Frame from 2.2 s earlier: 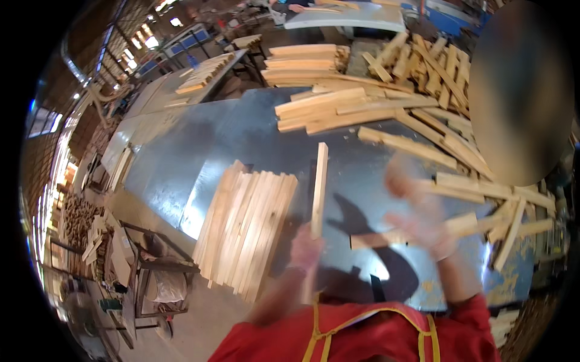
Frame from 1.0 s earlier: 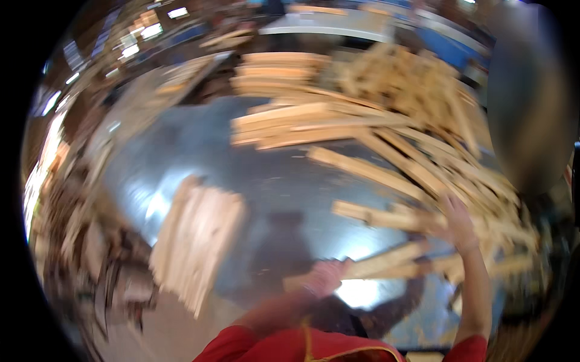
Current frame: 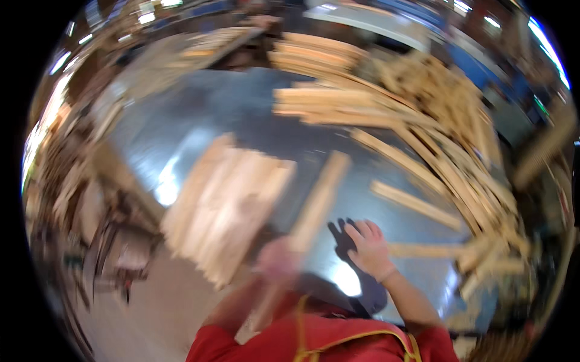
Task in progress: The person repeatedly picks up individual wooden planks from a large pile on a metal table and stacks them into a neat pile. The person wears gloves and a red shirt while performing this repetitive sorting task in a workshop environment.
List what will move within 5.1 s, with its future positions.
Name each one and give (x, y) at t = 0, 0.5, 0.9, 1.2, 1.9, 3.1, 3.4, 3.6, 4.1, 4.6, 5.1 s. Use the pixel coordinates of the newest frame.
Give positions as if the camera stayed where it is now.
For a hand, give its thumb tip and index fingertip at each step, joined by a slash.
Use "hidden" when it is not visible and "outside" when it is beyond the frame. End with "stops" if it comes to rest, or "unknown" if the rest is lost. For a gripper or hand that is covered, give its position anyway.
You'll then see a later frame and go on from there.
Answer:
pale wooden plank: (304, 231) (284, 213) (299, 214) (299, 214) hidden hidden hidden hidden hidden hidden hidden
pale wooden plank: (426, 251) (416, 254) (369, 249) (341, 236) (280, 201) hidden hidden hidden hidden hidden hidden
pale wooden plank: (415, 205) (415, 205) (414, 213) (387, 214) (279, 207) hidden hidden hidden hidden hidden hidden
yellowish wooden plank: hidden (505, 235) (505, 235) (505, 235) (462, 261) (290, 200) stops
pale wooden plank: hidden hidden hidden hidden hidden (365, 232) (309, 225) (284, 215) hidden hidden hidden
pale wooden plank: hidden hidden hidden hidden (490, 243) (490, 243) (490, 243) (464, 230) (419, 237) (393, 243) (297, 224)
knotty wooden plank: hidden hidden hidden hidden hidden hidden hidden hidden hidden (452, 262) (413, 263)
pale wooden plank: hidden hidden hidden hidden hidden hidden hidden hidden hidden (442, 256) (382, 252)
left hand: (303, 260)/(301, 251) (262, 242)/(254, 218) (345, 264)/(347, 245) (318, 262)/(316, 253) (270, 245)/(267, 220) (317, 257)/(311, 235) (291, 250)/(291, 234) (278, 239)/(273, 229) (370, 261)/(381, 232) (362, 263)/(365, 253) (293, 251)/(293, 228)
right hand: (354, 248)/(348, 226) (408, 261)/(406, 244) (414, 215)/(416, 207) (387, 208)/(391, 206) (431, 275)/(446, 272) (362, 222)/(361, 231) (357, 238)/(364, 234) (447, 230)/(447, 231) (454, 255)/(461, 253) (438, 272)/(444, 269) (365, 282)/(363, 279)

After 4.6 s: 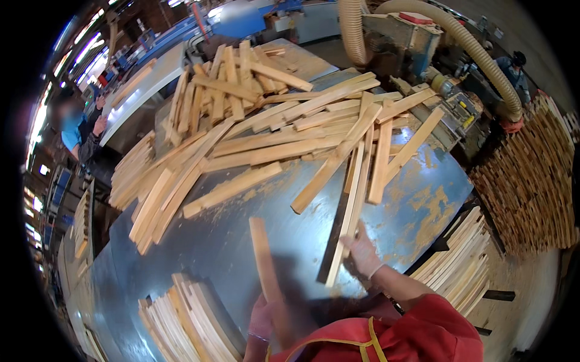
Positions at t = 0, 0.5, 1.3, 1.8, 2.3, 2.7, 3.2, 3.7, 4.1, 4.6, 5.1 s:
pale wooden plank: (269, 276) (213, 327) (220, 327) (220, 327) (220, 327) (220, 327) hidden hidden hidden hidden hidden
tan wooden plank: (337, 158) (337, 158) (245, 206) (222, 256) (232, 289) (239, 267) (228, 328) (228, 328) hidden hidden hidden
knotty wooden plank: (350, 210) (322, 247) (275, 203) (221, 260) (261, 272) (266, 254) (245, 256) (211, 336) (209, 329) (202, 321) hidden
pale wooden plank: (338, 213) (291, 269) (291, 269) (291, 269) (291, 269) (291, 269) (291, 269) (291, 269) (291, 269) (291, 269) (258, 294)
tan wooden plank: hidden (351, 152) (310, 173) (269, 244) (261, 261) (266, 250) (256, 245) (256, 276) (231, 327) stops
tan wooden plank: hidden hidden hidden hidden (363, 142) (363, 142) (363, 142) (363, 142) (363, 142) (266, 201) (243, 223)
left hand: (277, 303)/(276, 288) (241, 335)/(222, 325) (249, 268)/(230, 252) (245, 312)/(251, 299) (259, 331)/(260, 318) (269, 316)/(254, 304) (267, 270)/(258, 265) (223, 358)/(218, 355) (227, 355)/(227, 357) (235, 355)/(216, 351) (273, 335)/(257, 326)
right hand: (342, 238)/(352, 220) (304, 303)/(302, 301) (320, 173)/(307, 163) (278, 253)/(276, 231) (287, 312)/(278, 306) (304, 283)/(295, 293) (282, 289)/(278, 274) (259, 284)/(259, 259) (251, 339)/(243, 327) (315, 173)/(305, 153) (278, 225)/(270, 206)

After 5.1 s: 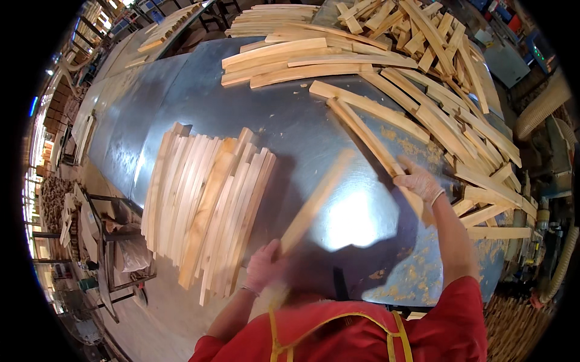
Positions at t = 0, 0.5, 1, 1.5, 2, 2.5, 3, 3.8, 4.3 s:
pale wooden plank: (308, 215) (289, 225) (259, 214) hidden hidden hidden hidden hidden hidden
tan wooden plank: (382, 156) (291, 234) (262, 223) hidden hidden hidden hidden hidden hidden
pale wooden plank: (491, 186) (491, 186) (491, 186) (393, 166) (260, 243) (256, 232) (273, 220) (273, 220) hidden
tan wooden plank: hidden hidden hidden hidden hidden hidden hidden (419, 223) (355, 253)
left hand: (285, 262)/(278, 242) (286, 286)/(282, 258) (265, 264)/(255, 242) (267, 285)/(262, 270) (245, 298)/(252, 297) (264, 269)/(258, 239) (186, 234)/(180, 220) (321, 267)/(324, 243) (293, 289)/(292, 280)
right hand: (392, 183)/(394, 160) (288, 250)/(298, 231) (346, 200)/(350, 186) (371, 167)/(375, 142) (273, 213)/(284, 207) (284, 225)/(287, 210) (324, 225)/(332, 209) (391, 225)/(390, 199) (350, 257)/(349, 239)

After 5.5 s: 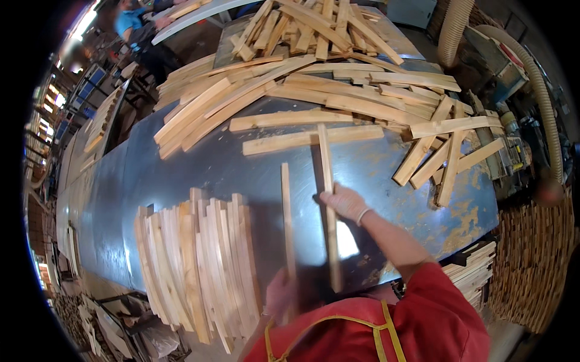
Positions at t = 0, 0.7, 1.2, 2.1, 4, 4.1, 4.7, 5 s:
tan wooden plank: (288, 233) (244, 245) hidden hidden hidden hidden hidden hidden
pale wooden plank: (328, 206) (257, 245) hidden hidden hidden hidden hidden hidden
pale wooden plank: (423, 142) (406, 165) (352, 232) (253, 254) hidden hidden hidden hidden
tan wooden plank: (450, 161) (450, 161) (456, 159) (264, 248) hidden hidden hidden hidden
pale wooden plank: hidden (437, 135) (437, 135) (437, 135) (407, 167) (384, 169) (261, 273) hidden
bundle of wooden planks: hidden hidden hidden hidden hidden hidden (254, 268) (275, 253)
left hand: (297, 279)/(292, 272) (281, 289)/(268, 267) (312, 263)/(304, 240) (282, 284)/(267, 268) (295, 290)/(281, 276) (289, 302)/(274, 290) (246, 329)/(255, 328) (261, 305)/(266, 309)
right hand: (321, 195)/(331, 193) (388, 178)/(384, 167) (450, 163)/(460, 157) (281, 273)/(275, 264) (367, 190)/(360, 173) (356, 193)/(349, 173) (274, 235)/(285, 224) (283, 228)/(292, 217)

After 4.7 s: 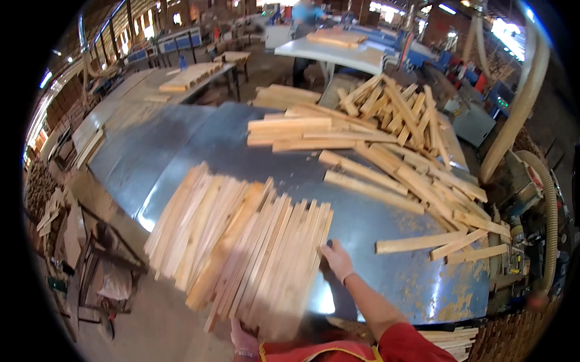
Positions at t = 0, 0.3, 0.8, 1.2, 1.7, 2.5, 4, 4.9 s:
bundle of wooden planks: (285, 267) (312, 262) (323, 247) (346, 175) (299, 274) (293, 267) (287, 276) (288, 273)
left hand: (237, 319)/(245, 323) (275, 300)/(275, 306) (305, 252)/(288, 244) (313, 211)/(290, 183) (260, 283)/(264, 273) (284, 299)/(277, 282) (224, 287)/(220, 276) (264, 285)/(260, 273)
right hand: (321, 247)/(328, 246) (331, 245)/(337, 243) (334, 240)/(343, 238) (369, 205)/(388, 181) (326, 302)/(333, 282) (306, 210)/(307, 201) (314, 303)/(323, 289) (309, 276)/(326, 260)

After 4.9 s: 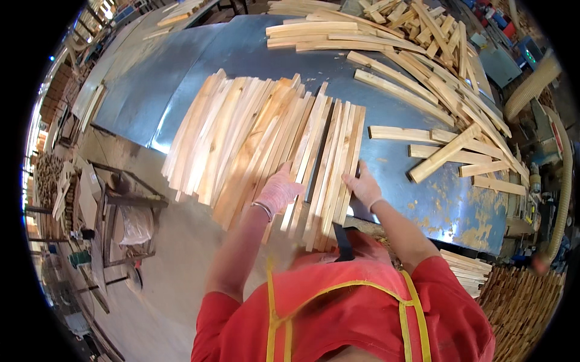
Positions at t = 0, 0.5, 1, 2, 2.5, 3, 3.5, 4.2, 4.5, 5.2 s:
bundle of wooden planks: (326, 170) (329, 169) (328, 169) (317, 148) (298, 132) (213, 107) (208, 106) stops
tan wooden plank: hidden hidden hidden (451, 155) (451, 155) (451, 155) (449, 159) (311, 110) (221, 115) (231, 103)
pale wooden plank: hidden hidden hidden hidden hidden hidden (433, 127) (433, 127) (433, 127) (348, 94)
left hand: (301, 184)/(294, 173) (251, 202)/(231, 175) (264, 201)/(243, 175) (293, 195)/(283, 179) (308, 189)/(307, 177) (213, 150)/(210, 140) (254, 151)/(259, 130) (306, 133)/(299, 124) (224, 131)/(216, 113) (331, 144)/(326, 119)
right hand: (346, 177)/(362, 162) (332, 210)/(346, 193) (334, 191)/(349, 174) (335, 171)/(343, 160) (299, 162)/(311, 166) (225, 124)/(237, 112) (446, 162)/(446, 177) (291, 155)/(293, 146) (360, 145)/(372, 142) (404, 134)/(413, 127)

